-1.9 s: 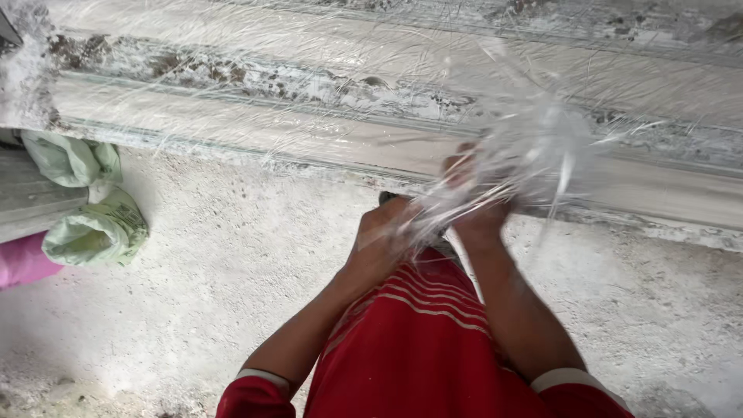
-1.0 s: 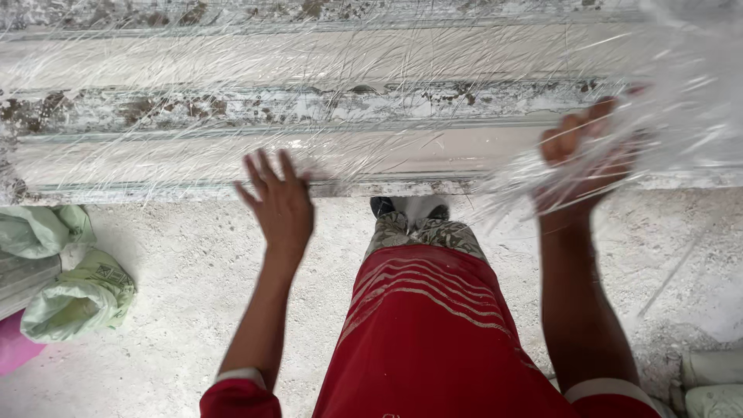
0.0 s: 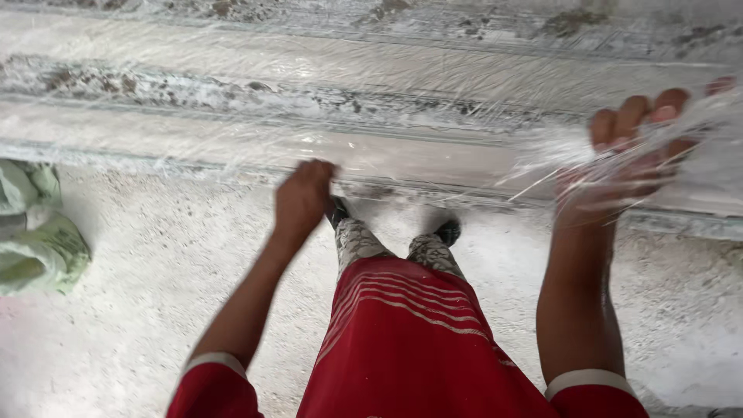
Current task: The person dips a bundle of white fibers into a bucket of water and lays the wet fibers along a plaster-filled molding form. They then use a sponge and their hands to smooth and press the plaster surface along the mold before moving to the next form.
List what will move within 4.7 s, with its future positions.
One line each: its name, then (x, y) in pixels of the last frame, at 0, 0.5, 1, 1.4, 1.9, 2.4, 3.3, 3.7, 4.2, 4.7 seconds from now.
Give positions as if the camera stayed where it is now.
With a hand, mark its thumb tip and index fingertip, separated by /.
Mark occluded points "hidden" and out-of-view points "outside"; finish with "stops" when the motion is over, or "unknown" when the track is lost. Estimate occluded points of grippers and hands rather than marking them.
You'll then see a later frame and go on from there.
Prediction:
bundle of white fibers: (639, 151) (601, 141) (571, 164) outside outside outside outside outside outside outside
left hand: (322, 179)/(329, 172) (391, 195)/(396, 197) (449, 208)/(456, 210) (411, 178)/(401, 149) (426, 168)/(410, 157) (539, 208)/(526, 214) (536, 191)/(510, 163) (603, 219)/(585, 224) (735, 253)/(734, 257) (568, 192)/(549, 198)
right hand: (675, 132)/(668, 95) (613, 123)/(596, 92) (587, 147)/(558, 137) outside outside outside outside outside outside outside

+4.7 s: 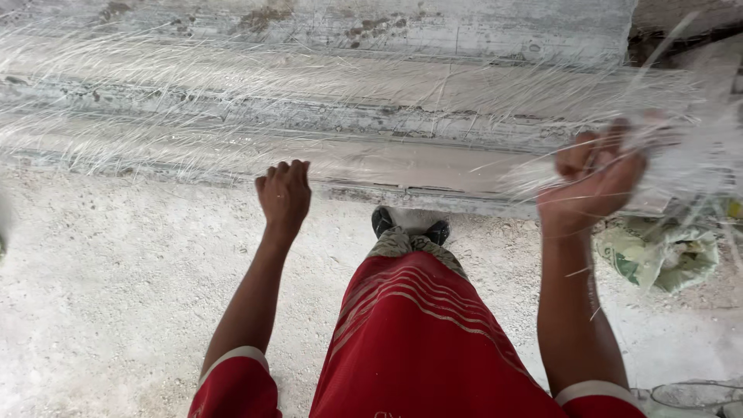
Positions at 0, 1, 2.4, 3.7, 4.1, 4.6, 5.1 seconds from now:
bundle of white fibers: (627, 160) (553, 202) outside outside outside outside outside
left hand: (301, 168)/(297, 176) (454, 228)/(457, 210) (387, 165)/(370, 153) (555, 191)/(544, 194) (477, 181)/(466, 186) (643, 221)/(640, 215) (564, 188)/(559, 183)
right hand: (642, 152)/(604, 140) (550, 186)/(537, 166) outside outside outside outside/(738, 172) outside

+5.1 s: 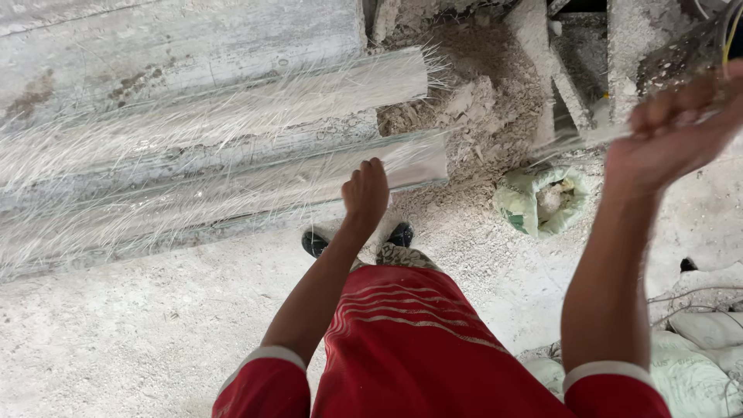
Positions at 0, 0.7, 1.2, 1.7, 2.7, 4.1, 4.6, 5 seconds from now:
bundle of white fibers: (668, 125) (639, 135) (515, 166) (621, 138) hidden hidden hidden hidden
left hand: (379, 175)/(376, 172) (393, 174)/(398, 168) (454, 195)/(453, 168) (385, 177)/(383, 171) (224, 201)/(205, 169) outside outside outside
right hand: outside/(700, 107) (679, 109)/(656, 94) (494, 165)/(463, 155) (651, 111)/(635, 105) (409, 13)/(385, 34) outside outside outside

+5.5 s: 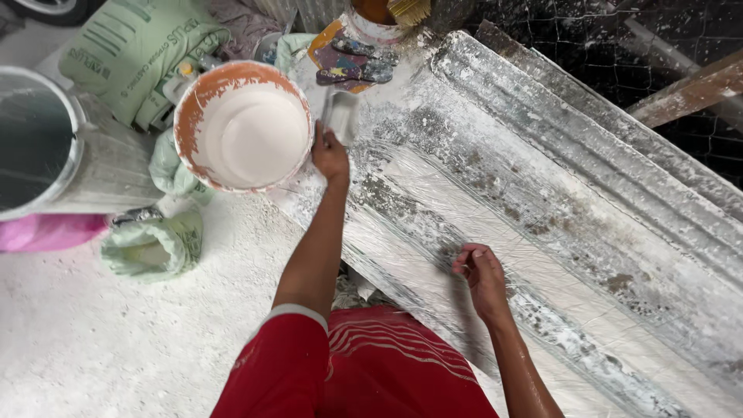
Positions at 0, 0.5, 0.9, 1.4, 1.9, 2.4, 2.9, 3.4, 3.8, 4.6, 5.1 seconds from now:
plastic scoop with black handle: (339, 116) (372, 109) (385, 133) (385, 155) (344, 192) (285, 233) (234, 205) (269, 130) (271, 153) (384, 142) (404, 162)
left hand: (326, 115)/(311, 102) (348, 117)/(346, 86) (369, 145)/(366, 117) (366, 153)/(366, 137) (350, 234)/(345, 201) (293, 273)/(293, 242) (232, 230)/(226, 198) (264, 153)/(274, 120) (268, 144)/(270, 136) (360, 139)/(367, 130) (391, 154)/(392, 144)
right hand: (478, 251)/(465, 250) (422, 190)/(441, 164) (432, 168)/(435, 169) (471, 168)/(473, 161) (360, 190)/(380, 190) (305, 240)/(310, 225) (329, 224)/(334, 216) (371, 227)/(374, 222) (370, 228)/(370, 223) (446, 265)/(444, 259) (475, 310)/(470, 304)

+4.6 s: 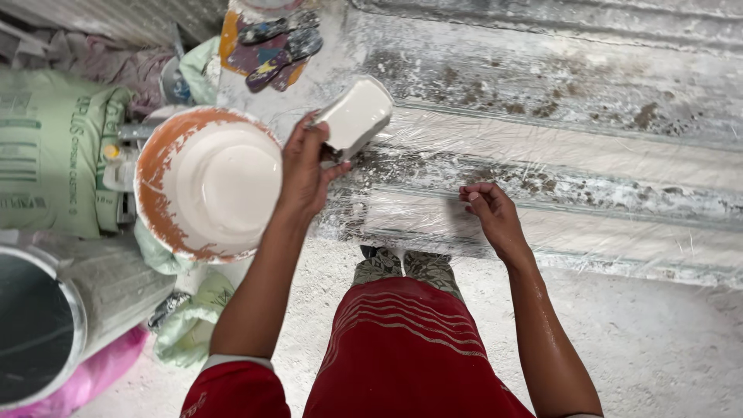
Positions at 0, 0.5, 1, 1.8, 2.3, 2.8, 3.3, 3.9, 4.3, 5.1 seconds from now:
plastic scoop with black handle: (354, 116) (375, 122) (405, 122) (659, 142) outside outside outside outside outside outside
left hand: (325, 126)/(325, 112) (359, 120)/(353, 109) (392, 117)/(384, 101) (662, 134)/(649, 118) outside outside outside outside outside outside
right hand: (472, 195)/(466, 190) (520, 218)/(512, 216) (534, 225)/(525, 221) outside outside outside outside outside outside outside

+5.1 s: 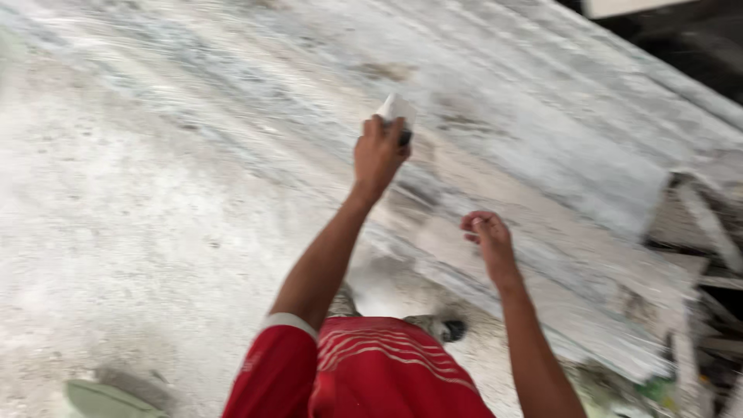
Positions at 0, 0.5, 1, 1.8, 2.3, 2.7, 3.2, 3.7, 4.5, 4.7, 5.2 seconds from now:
plastic scoop with black handle: (396, 118) (240, 27) outside outside outside outside outside outside outside outside (158, 58)
left hand: (406, 146)/(401, 117) (257, 67)/(240, 30) outside outside outside outside outside outside outside outside (146, 45)/(156, 34)
right hand: (475, 223)/(468, 222) (315, 111)/(311, 110) (184, 16)/(182, 14) outside outside outside (19, 25)/(21, 21) outside outside (31, 137)/(39, 130) (169, 253)/(178, 246)

